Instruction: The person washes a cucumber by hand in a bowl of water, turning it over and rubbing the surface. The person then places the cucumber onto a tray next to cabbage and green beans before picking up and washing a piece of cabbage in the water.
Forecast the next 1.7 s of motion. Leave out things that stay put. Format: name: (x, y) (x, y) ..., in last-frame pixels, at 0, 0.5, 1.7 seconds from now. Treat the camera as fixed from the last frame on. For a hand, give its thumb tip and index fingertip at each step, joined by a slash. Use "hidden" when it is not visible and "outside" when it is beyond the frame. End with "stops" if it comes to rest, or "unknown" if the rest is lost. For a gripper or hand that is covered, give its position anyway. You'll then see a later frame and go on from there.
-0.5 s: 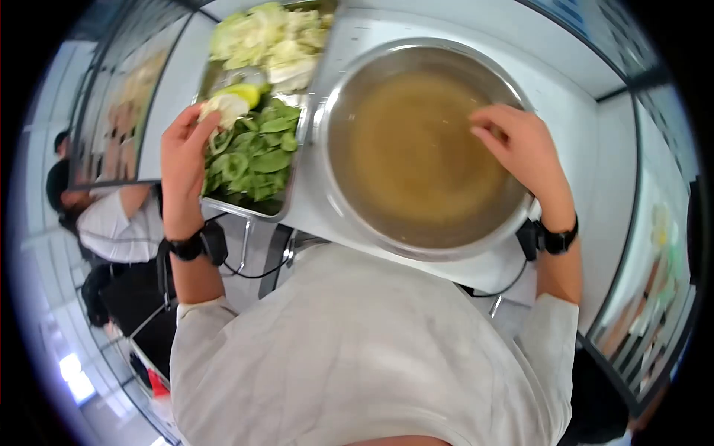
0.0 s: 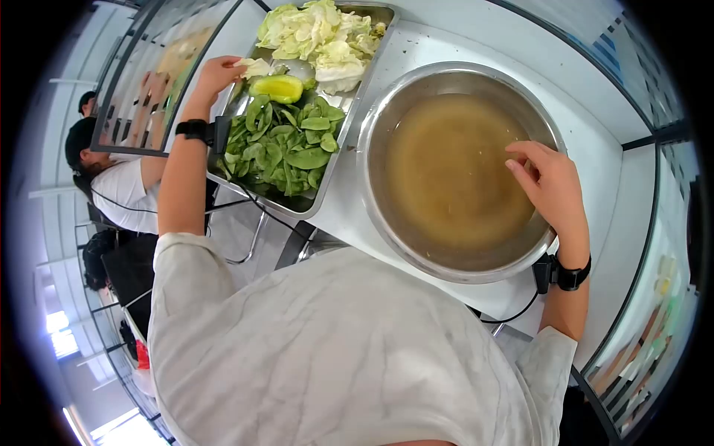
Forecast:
left hand: (244, 67)/(241, 60) (242, 72)/(246, 54) (259, 113)/(255, 103)

